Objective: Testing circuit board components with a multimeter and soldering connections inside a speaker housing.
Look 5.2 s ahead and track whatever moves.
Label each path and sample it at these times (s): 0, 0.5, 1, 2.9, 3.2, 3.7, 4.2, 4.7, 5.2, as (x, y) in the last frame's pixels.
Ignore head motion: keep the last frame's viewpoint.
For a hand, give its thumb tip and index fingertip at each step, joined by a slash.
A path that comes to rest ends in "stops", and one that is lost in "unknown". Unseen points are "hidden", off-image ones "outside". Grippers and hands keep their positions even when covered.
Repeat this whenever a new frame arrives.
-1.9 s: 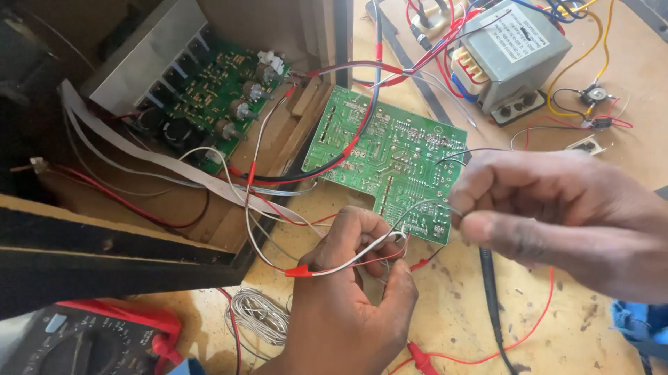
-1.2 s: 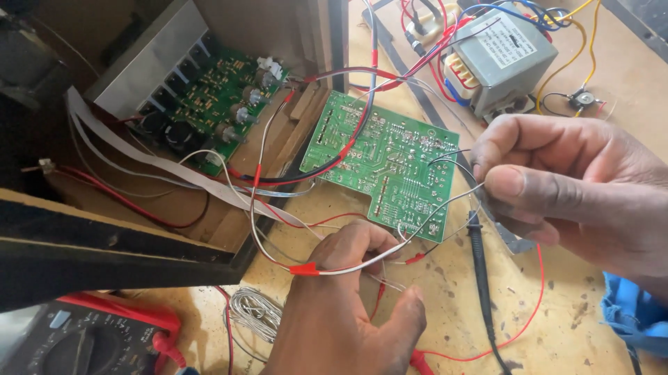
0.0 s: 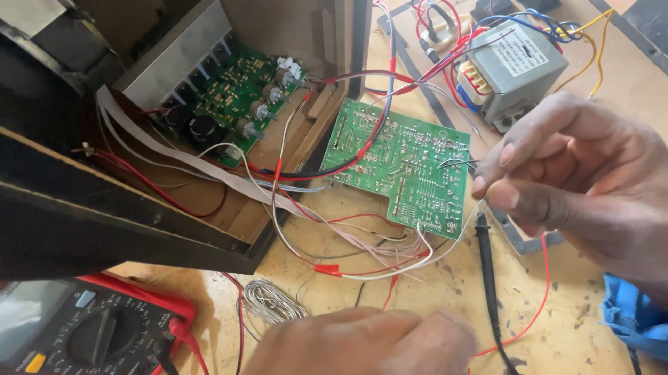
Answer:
red multimeter probe: (434, 357) (434, 357) (434, 357) (488, 360) (394, 316) (387, 289) (227, 345) outside (358, 293)
black multimeter probe: (486, 264) (486, 264) (491, 271) (500, 221) (527, 223) (522, 238) (493, 204) (406, 301) (538, 204)
red and black multimeter: (89, 329) (89, 329) (89, 329) (89, 329) (89, 329) (89, 329) (89, 329) (86, 315) (91, 305)
thin white wire: (438, 256) (451, 266) (409, 260) (429, 273) stops
left hand: outside/(429, 365) (434, 288)/(429, 286) (397, 277)/(395, 233) (454, 365)/(466, 352) (430, 299)/(424, 267) (414, 263)/(420, 243) outside/(337, 355) outside (379, 333)/(395, 286)
right hand: (500, 201)/(512, 165) (484, 243)/(478, 224) (506, 265)/(485, 274) (464, 242)/(429, 211) (469, 230)/(443, 200) (471, 242)/(442, 224) (480, 211)/(449, 182) (382, 277)/(349, 248) (480, 207)/(468, 182)

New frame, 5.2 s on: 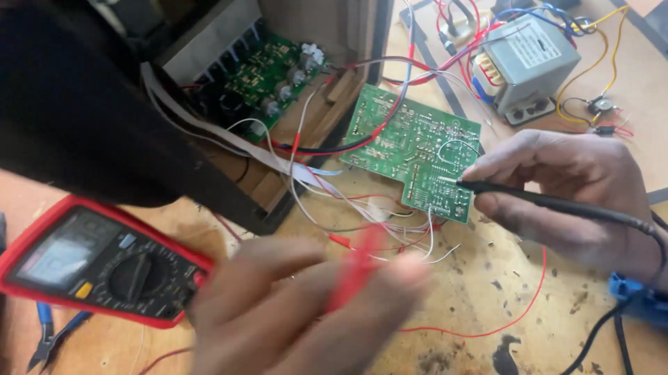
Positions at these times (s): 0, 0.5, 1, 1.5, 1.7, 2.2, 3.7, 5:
red multimeter probe: (355, 271) (417, 249) (419, 262) (406, 264) (386, 250) (374, 219) (350, 192) (366, 209)
black multimeter probe: (538, 200) (558, 229) (512, 206) (526, 236) (552, 228) (512, 212) (566, 225) (532, 245)
left hand: (372, 308)/(390, 266) (435, 245)/(445, 208) (439, 249)/(450, 216) (442, 248)/(447, 220) (423, 230)/(430, 205) (390, 204)/(401, 180) (388, 191)/(381, 190) (399, 205)/(406, 204)
right hand: (483, 203)/(472, 178) (492, 224)/(476, 200) (498, 220)/(487, 191) (465, 229)/(453, 208) (476, 220)/(468, 199) (453, 227)/(451, 179) (499, 219)/(482, 188) (468, 236)/(465, 225)

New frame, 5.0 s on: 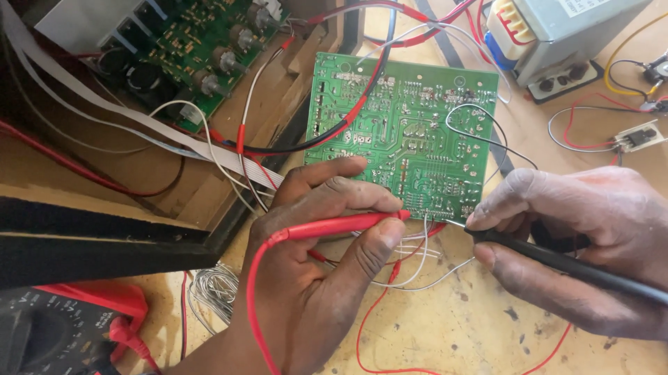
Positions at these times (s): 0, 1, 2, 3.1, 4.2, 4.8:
red multimeter probe: (342, 224) (344, 228) (352, 234) (362, 260) (358, 280) (349, 288)
black multimeter probe: (569, 267) (569, 267) (569, 266) (567, 267) (588, 231) (593, 191)
green L-shaped circuit board: (402, 130) (403, 130) (403, 130) (401, 131) (403, 117) (418, 107)
left hand: (389, 219)/(399, 214) (392, 223)/(403, 215) (399, 230)/(408, 221) (404, 241)/(413, 228) (419, 266)/(429, 240) (407, 273)/(412, 231)
right hand: (480, 250)/(476, 234) (478, 252)/(475, 241) (478, 250)/(476, 242) (476, 253)/(476, 241) (496, 216)/(500, 176) (524, 210)/(531, 166)

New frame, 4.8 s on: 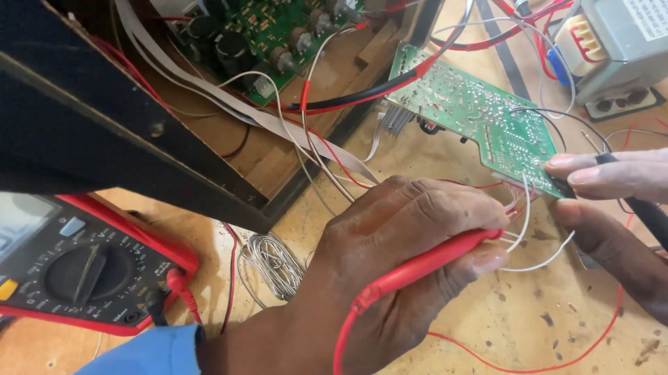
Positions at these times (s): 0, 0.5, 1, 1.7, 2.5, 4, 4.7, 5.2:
red multimeter probe: (428, 264) (421, 247) (425, 234) (425, 232) (432, 245) (453, 297) (440, 283) (440, 281)
black multimeter probe: (645, 211) (622, 239) (608, 253) (645, 249) (610, 252) (653, 265) stops
green L-shaped circuit board: (475, 112) (467, 119) (476, 127) (477, 132) (480, 126) (487, 131) (480, 132) (480, 132)
left hand: (492, 254)/(499, 217) (481, 236)/(488, 208) (475, 227)/(476, 203) (477, 226)/(475, 216) (488, 240)/(493, 216) (494, 287)/(498, 240) (491, 258)/(494, 230) (492, 255)/(493, 231)
right hand: (569, 223)/(583, 182) (522, 240)/(542, 192) (507, 247)/(528, 202) (545, 246)/(534, 206) (526, 235)/(533, 197) (564, 250)/(533, 238) (562, 248)/(533, 238) (558, 246)/(535, 241)

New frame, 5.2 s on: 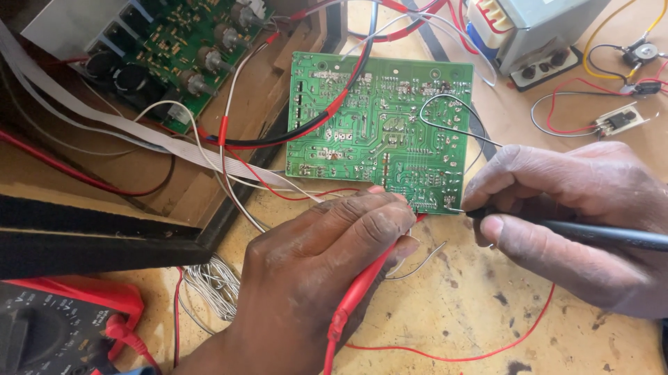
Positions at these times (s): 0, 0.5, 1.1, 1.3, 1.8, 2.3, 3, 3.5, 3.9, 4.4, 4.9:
black multimeter probe: (572, 231) (568, 227) (563, 230) (562, 231) (558, 241) (556, 238) (551, 246) stops
right hand: (484, 225)/(470, 221) (479, 221)/(464, 207) (475, 226)/(460, 207) (473, 228)/(461, 209) (471, 232)/(458, 218) (472, 229)/(459, 215) (467, 237)/(448, 216) stops

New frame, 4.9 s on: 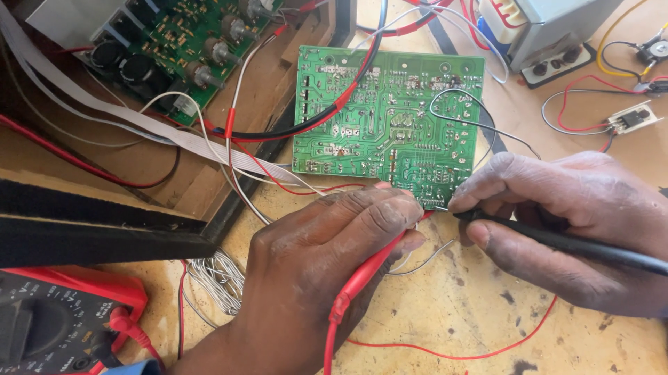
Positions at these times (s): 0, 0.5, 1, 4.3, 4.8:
red multimeter probe: (368, 271) (369, 270) (364, 257) (352, 231) (353, 234)
left hand: (416, 240)/(419, 218) (418, 239)/(418, 215) (410, 232)/(413, 208) (389, 217)/(398, 206) (389, 220)/(398, 212)

